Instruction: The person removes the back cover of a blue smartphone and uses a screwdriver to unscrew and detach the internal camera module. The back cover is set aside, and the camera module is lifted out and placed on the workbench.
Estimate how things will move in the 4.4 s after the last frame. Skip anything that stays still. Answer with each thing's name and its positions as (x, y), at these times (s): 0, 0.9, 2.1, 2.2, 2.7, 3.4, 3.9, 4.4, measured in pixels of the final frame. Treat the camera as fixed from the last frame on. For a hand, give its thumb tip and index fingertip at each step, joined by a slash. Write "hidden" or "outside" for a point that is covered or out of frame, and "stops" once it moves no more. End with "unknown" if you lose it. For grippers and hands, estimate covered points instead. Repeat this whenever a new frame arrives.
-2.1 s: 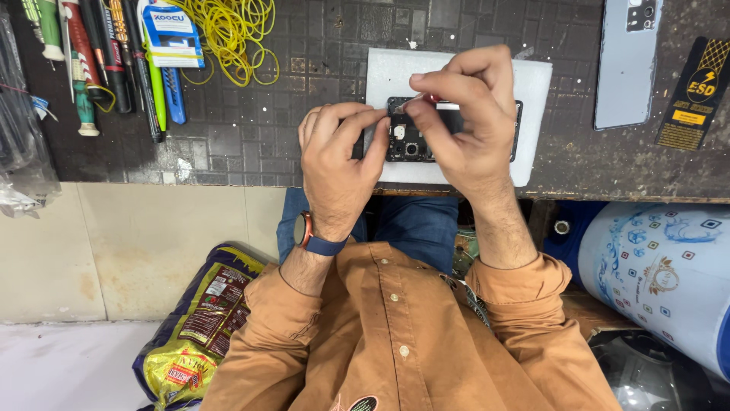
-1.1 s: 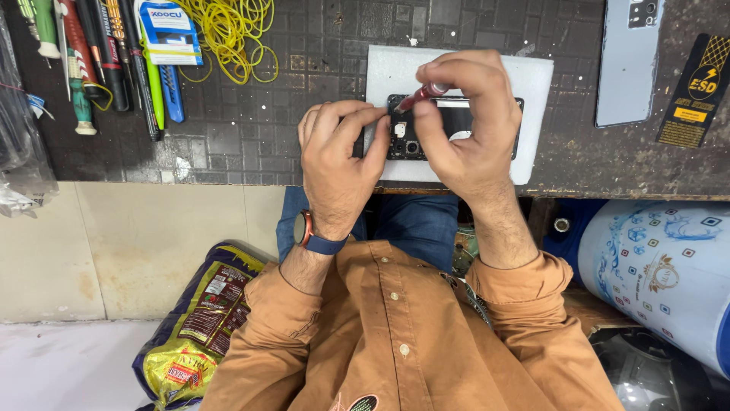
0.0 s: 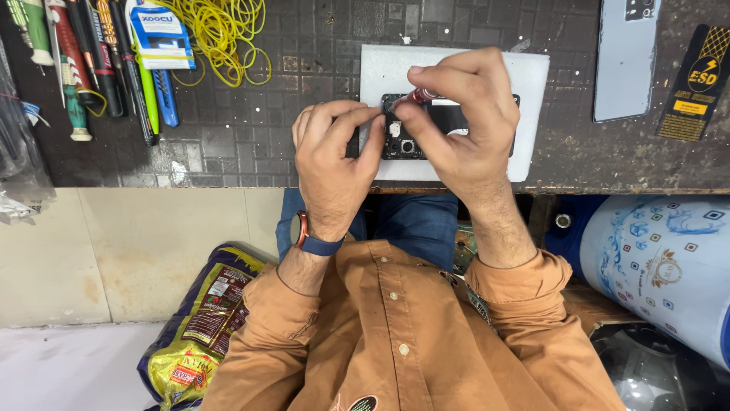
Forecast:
red precision screwdriver: (415, 97) (411, 94) (444, 88) (456, 93) (438, 121) (417, 130) (404, 134) (413, 134)
right hand: (402, 100)/(418, 72) (410, 96)/(421, 64) (457, 77)/(487, 42) (467, 82)/(500, 49) (436, 118)/(463, 96) (409, 131)/(418, 109) (402, 135)/(398, 111) (408, 136)/(417, 113)

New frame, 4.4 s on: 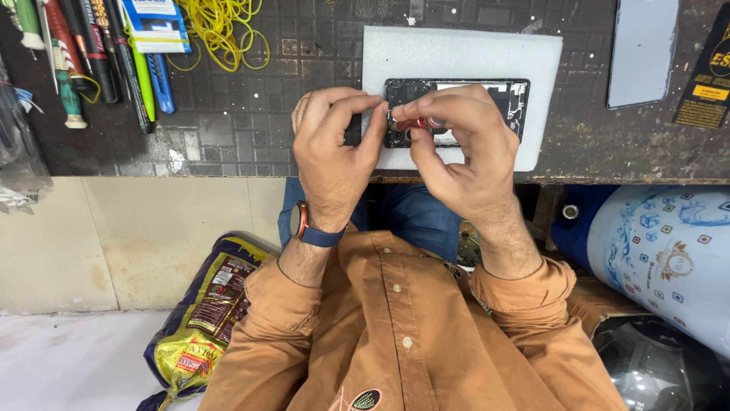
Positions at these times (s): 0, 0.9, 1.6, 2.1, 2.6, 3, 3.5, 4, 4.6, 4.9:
red precision screwdriver: (419, 123) (421, 119) (427, 122) (421, 116) (419, 116) (448, 92) (459, 84) (463, 90) (440, 125) (426, 137)
right hand: (413, 126)/(423, 101) (416, 124)/(435, 103) (404, 122)/(441, 102) (419, 112)/(418, 95) (418, 118)/(415, 90) (449, 90)/(480, 37) (469, 76)/(508, 37) (470, 83)/(515, 51) (436, 126)/(459, 94) (421, 135)/(432, 114)

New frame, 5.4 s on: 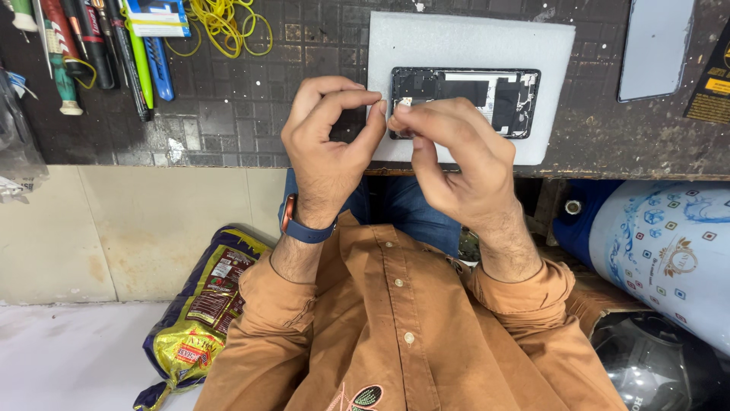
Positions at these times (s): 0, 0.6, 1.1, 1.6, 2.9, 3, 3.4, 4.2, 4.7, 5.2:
red precision screwdriver: (415, 132) (421, 131) (422, 129) (430, 133) (428, 132) (427, 130) (423, 129) (428, 123) (468, 92) (467, 92)
left hand: (380, 104)/(371, 95) (377, 103)/(371, 94) (377, 103)/(370, 94) (377, 105)/(371, 94) (378, 104)/(371, 96) (378, 104)/(371, 95) (378, 104)/(371, 96) (380, 105)/(373, 95) (388, 123)/(382, 114) (387, 122)/(381, 113)
right hand: (414, 134)/(403, 113) (415, 134)/(434, 110) (415, 130)/(445, 111) (413, 137)/(451, 127) (407, 138)/(449, 119) (410, 131)/(448, 113) (411, 129)/(444, 114) (413, 129)/(454, 112) (471, 90)/(534, 71) (472, 89)/(537, 73)

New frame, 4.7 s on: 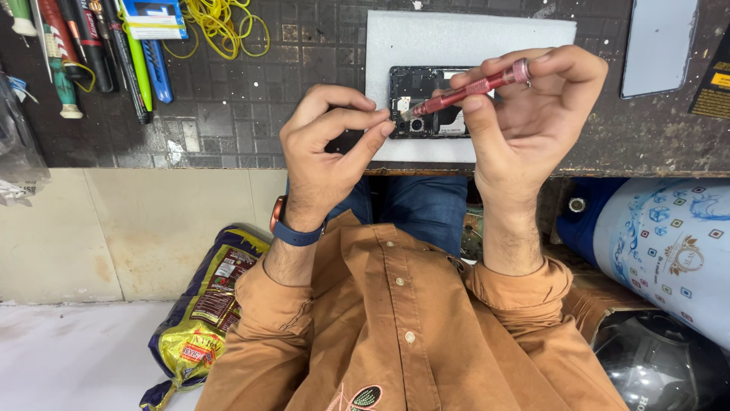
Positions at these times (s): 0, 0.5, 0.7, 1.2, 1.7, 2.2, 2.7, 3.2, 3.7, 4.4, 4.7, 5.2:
red precision screwdriver: (465, 91) (464, 91) (465, 90) (489, 123) (474, 128) (460, 133) (463, 134) (458, 132) (469, 130) (464, 126) (463, 131) (465, 125)
left hand: (387, 123)/(380, 114) (386, 122)/(380, 113) (385, 122)/(379, 112) (381, 116)/(374, 106) stops
right hand: (469, 89)/(532, 70) (469, 88)/(535, 71) (468, 89)/(534, 70) (494, 115)/(555, 113) (468, 128)/(522, 126) (448, 136)/(476, 131) (450, 138)/(497, 130) (441, 133)/(485, 128) (456, 130)/(506, 119) (449, 128)/(496, 120) (447, 136)/(499, 124) (455, 127)/(500, 116)

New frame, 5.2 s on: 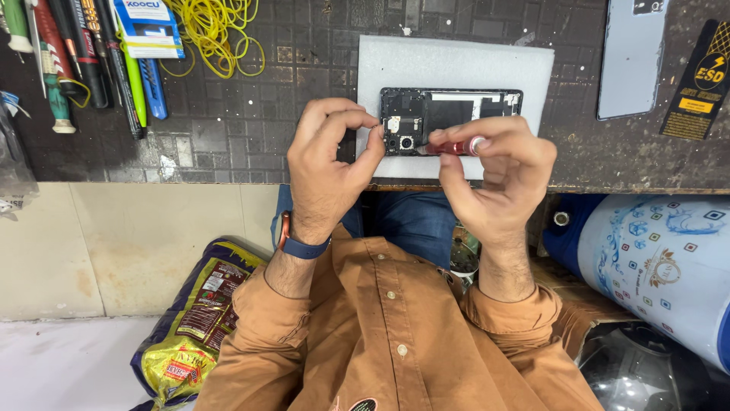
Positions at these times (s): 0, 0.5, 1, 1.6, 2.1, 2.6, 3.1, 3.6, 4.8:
red precision screwdriver: (454, 147) (451, 148) (451, 151) (457, 149) (471, 125) (457, 122) (473, 127) (479, 121) (471, 122)
left hand: (376, 129)/(367, 122) (376, 130)/(367, 123) (376, 129)/(367, 122) (378, 132)/(371, 123) (382, 144)/(375, 137) (379, 143)/(368, 141) (372, 141)/(357, 145) stops
right hand: (445, 149)/(487, 140) (447, 156)/(485, 147) (442, 152)/(484, 147) (452, 149)/(501, 143) (485, 116)/(537, 118) (475, 113)/(522, 111) (490, 117)/(541, 118) (488, 120)/(531, 125) (475, 118)/(519, 127)

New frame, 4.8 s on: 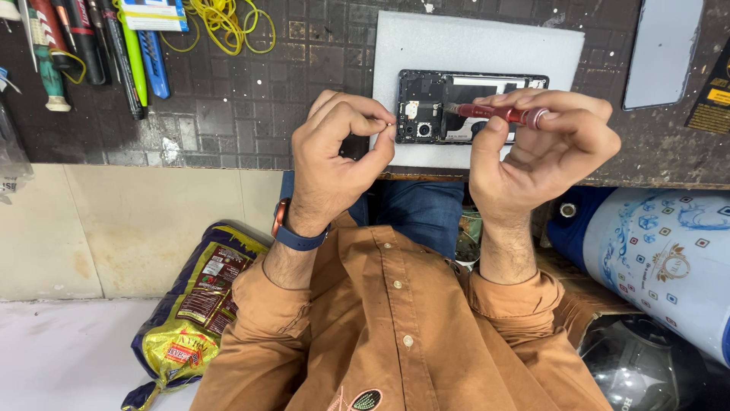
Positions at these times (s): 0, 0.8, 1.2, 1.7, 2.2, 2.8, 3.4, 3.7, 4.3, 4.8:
red precision screwdriver: (497, 113) (475, 116) (481, 113) (491, 118) (691, 196) (717, 203) (490, 120) (487, 117) (471, 113) (476, 107)
left hand: (389, 128)/(370, 136) (393, 127)/(372, 136) (392, 125)/(373, 133) (395, 117)/(376, 124) (603, 109)/(620, 87) (678, 78)/(707, 50) (369, 95)/(363, 81) (377, 97)/(370, 88) stops
right hand: (501, 109)/(551, 121) (455, 110)/(505, 114) (468, 109)/(514, 114) (496, 124)/(537, 131) (710, 201)/outside outside (500, 125)/(547, 132) (489, 125)/(539, 128) (461, 113)/(507, 111) (461, 110)/(516, 107)

